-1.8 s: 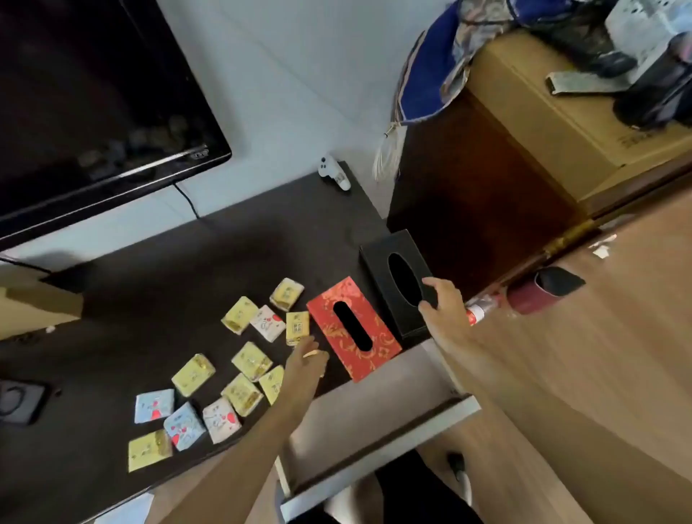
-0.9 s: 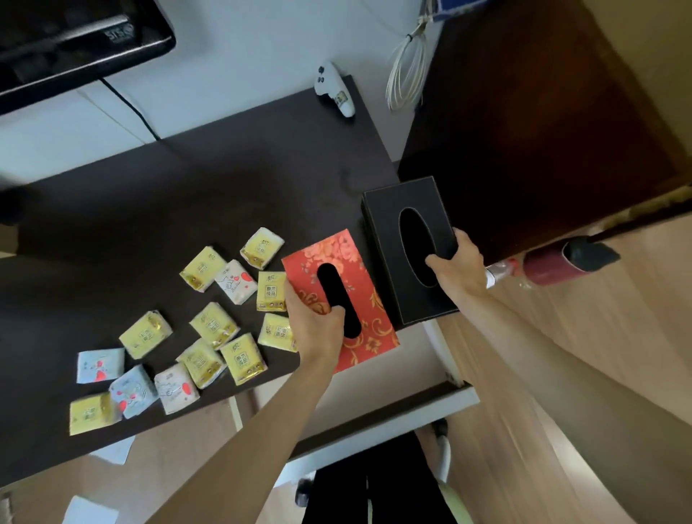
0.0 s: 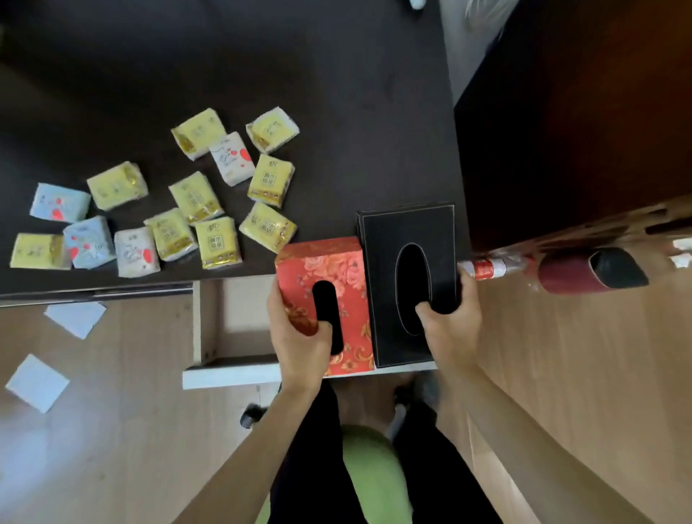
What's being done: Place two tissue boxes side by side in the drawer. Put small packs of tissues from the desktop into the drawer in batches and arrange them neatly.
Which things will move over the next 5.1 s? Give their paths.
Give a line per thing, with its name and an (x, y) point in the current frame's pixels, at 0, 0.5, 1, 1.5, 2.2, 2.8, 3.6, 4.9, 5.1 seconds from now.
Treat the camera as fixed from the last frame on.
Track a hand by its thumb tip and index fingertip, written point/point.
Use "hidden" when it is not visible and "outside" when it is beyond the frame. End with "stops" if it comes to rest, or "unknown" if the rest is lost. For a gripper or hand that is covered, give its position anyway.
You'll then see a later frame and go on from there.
red floral tissue box: (327, 310) (332, 341) (338, 359) (324, 358) (333, 359) (335, 363) (332, 368) stops
black leather tissue box: (411, 286) (417, 325) (416, 349) (395, 344) (402, 340) (404, 344) (386, 328) stops
yellow tissue pack: (268, 227) (268, 227) (268, 227) (268, 227) (268, 227) (268, 227) (268, 227) (269, 331) (260, 322)
yellow tissue pack: (218, 242) (218, 242) (218, 242) (218, 242) (218, 242) (218, 242) (218, 242) (229, 317) (236, 310)
left hand: (324, 324)/(286, 275) (331, 354)/(295, 308) (332, 364)/(298, 321) (318, 367)/(289, 324) (329, 351)/(294, 306) (336, 324)/(337, 304) (289, 355)/(290, 331) (235, 339)/(225, 292) (243, 329)/(233, 293)
right hand: (420, 311)/(437, 271) (422, 347)/(449, 309) (420, 372)/(443, 342) (404, 362)/(430, 333) (403, 325)/(418, 298) (401, 325)/(403, 302) (353, 289)/(343, 285) (263, 346)/(250, 322) (256, 336)/(246, 316)

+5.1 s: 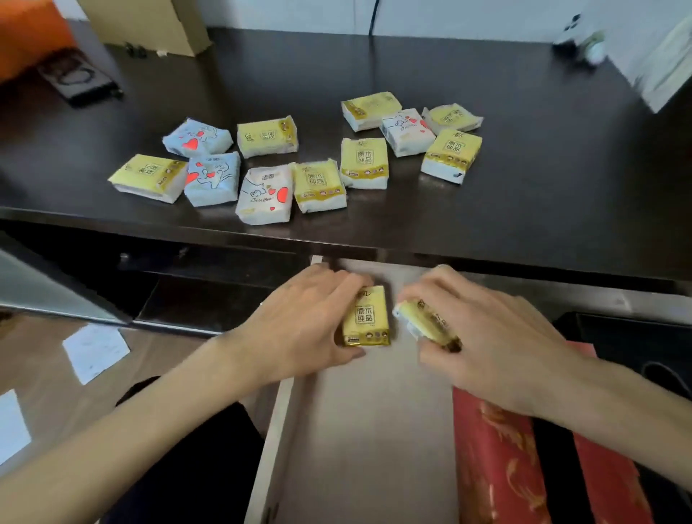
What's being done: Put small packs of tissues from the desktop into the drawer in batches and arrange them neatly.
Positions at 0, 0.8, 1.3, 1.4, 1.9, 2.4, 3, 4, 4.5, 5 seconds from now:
yellow tissue pack: (428, 324) (422, 319) (415, 337) (412, 330) stops
yellow tissue pack: (365, 317) (379, 320) (377, 325) (377, 324) (376, 320) (376, 328) (376, 328) (376, 328) (376, 328) (379, 323)
yellow tissue pack: (364, 162) (364, 162) (364, 162) (364, 162) (364, 162) (364, 162) (380, 165) (373, 389) (373, 393) (371, 382)
yellow tissue pack: (451, 154) (451, 154) (451, 154) (451, 154) (451, 154) (451, 154) (456, 173) (426, 392) (427, 405) (424, 391)
left hand: (368, 353)/(369, 287) (371, 350)/(376, 298) (374, 353)/(368, 312) (373, 354)/(367, 312) (374, 356)/(369, 313) (398, 215)/(380, 213) (375, 190)/(378, 152) (376, 432)/(380, 371) (382, 438)/(375, 371) (377, 392)/(383, 320)
right hand: (426, 343)/(402, 311) (398, 329)/(408, 310) (402, 372)/(413, 317) (399, 362)/(416, 319) (394, 358)/(409, 316) (471, 206)/(463, 196) (451, 197)/(455, 165) (430, 435)/(427, 383) (415, 428)/(408, 367) (413, 408)/(419, 338)

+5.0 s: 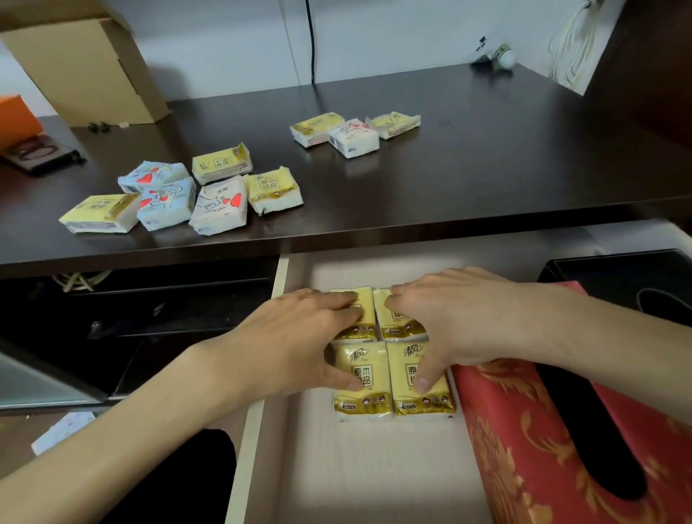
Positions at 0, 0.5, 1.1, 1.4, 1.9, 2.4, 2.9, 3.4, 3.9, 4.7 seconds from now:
yellow tissue pack: (421, 379) (417, 379) (410, 363) (410, 363) (410, 363) (410, 363) (410, 363) (410, 363) (410, 363) (411, 379)
yellow tissue pack: (222, 163) (222, 163) (222, 163) (233, 159) (293, 167) (347, 189) (343, 202) (309, 409) (341, 498) (354, 509)
yellow tissue pack: (274, 190) (274, 190) (274, 190) (270, 189) (346, 177) (409, 179) (410, 215) (413, 411) (419, 489) (439, 483)
left hand: (368, 387)/(363, 314) (372, 361)/(367, 309) (285, 214)/(291, 222) (224, 150)/(231, 148) (293, 151)/(287, 171) (353, 158)/(345, 138) (352, 226)/(351, 173) (325, 458)/(329, 379) outside/(369, 437) (372, 471)/(383, 397)
right hand: (411, 399)/(404, 326) (399, 386)/(387, 311) (384, 225)/(383, 234) (288, 192)/(274, 171) (353, 195)/(356, 182) (400, 202)/(395, 154) (410, 248)/(397, 181) (432, 472)/(423, 393) outside/(419, 456) (418, 467)/(392, 369)

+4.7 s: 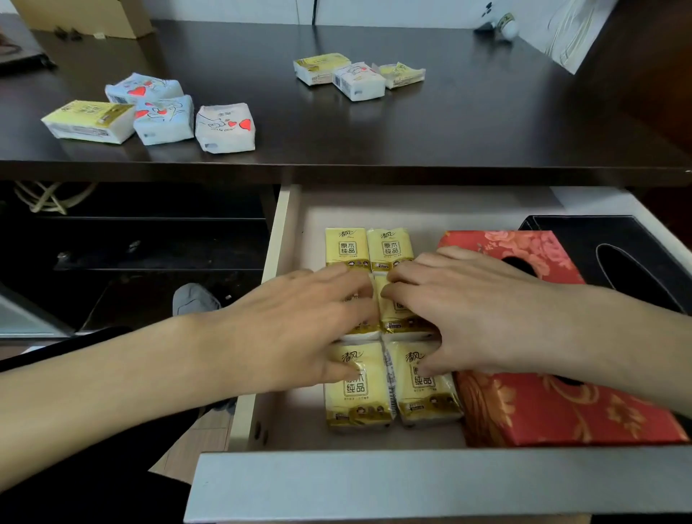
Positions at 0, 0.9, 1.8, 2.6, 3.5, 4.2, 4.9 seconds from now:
yellow tissue pack: (321, 68) (321, 68) (321, 68) (318, 82) (362, 168) (350, 249) (352, 242)
yellow tissue pack: (399, 75) (399, 75) (399, 75) (426, 95) (431, 185) (399, 246) (403, 248)
left hand: (363, 375)/(375, 318) (364, 313)/(353, 263) (333, 87)/(331, 76) (329, 100)/(311, 93) (371, 198)/(372, 148) (353, 275)/(352, 238) (358, 237)/(351, 206)
right hand: (402, 374)/(383, 298) (412, 261)/(402, 263) (422, 84)/(401, 74) (420, 115)/(442, 110) (433, 212)/(432, 160) (398, 266)/(408, 248) (405, 209)/(409, 226)

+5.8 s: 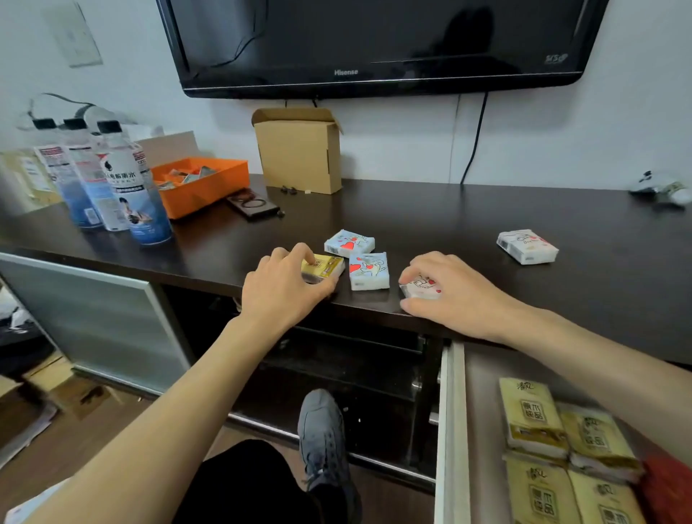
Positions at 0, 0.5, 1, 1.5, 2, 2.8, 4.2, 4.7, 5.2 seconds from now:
yellow tissue pack: (322, 269) (366, 252) (547, 405) (569, 497) (560, 503) (564, 495) stops
white cartoon tissue pack: (421, 287) (470, 287) (597, 367) outside outside outside stops
blue cartoon tissue pack: (369, 271) (369, 271) (369, 271) (369, 271) (369, 271) (377, 270) (566, 448) outside outside
white cartoon tissue pack: (527, 246) (527, 246) (527, 246) (527, 246) (527, 246) (510, 247) (667, 481) outside outside
left hand: (342, 269)/(313, 265) (373, 270)/(363, 246) (542, 442)/(550, 379) outside/(581, 470) outside/(573, 466) (389, 288)/(379, 260) outside/(585, 428) outside outside
right hand: (403, 303)/(398, 285) (465, 308)/(459, 264) (607, 402)/(591, 341) outside outside (509, 269)/(505, 242) outside/(622, 430) unknown

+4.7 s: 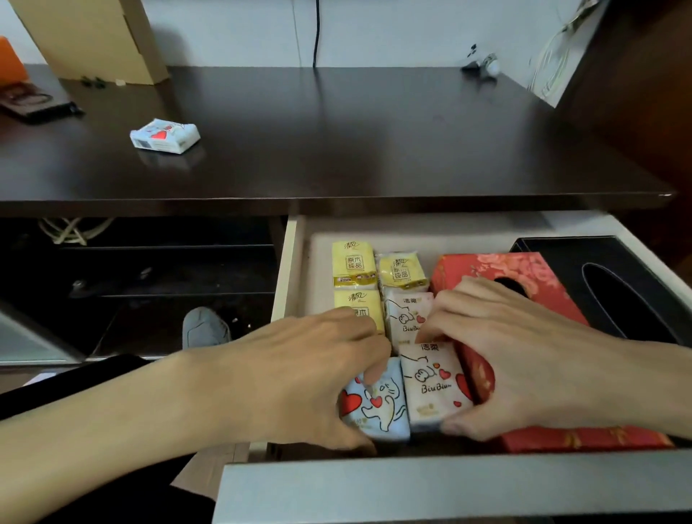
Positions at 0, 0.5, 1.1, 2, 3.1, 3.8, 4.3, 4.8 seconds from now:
blue cartoon tissue pack: (376, 400) (374, 399) (371, 395) hidden (368, 378) stops
white cartoon tissue pack: (426, 338) (434, 399) (432, 397) hidden (427, 374) stops
blue cartoon tissue pack: (165, 136) (165, 136) (165, 136) (164, 134) (409, 252) (406, 265) stops
left hand: (381, 451)/(380, 380) (375, 446)/(376, 374) (383, 432)/(374, 370) (146, 169)/(143, 174) (369, 278)/(368, 250) (372, 279)/(366, 244) (371, 280)/(367, 252) (372, 281)/(368, 254)

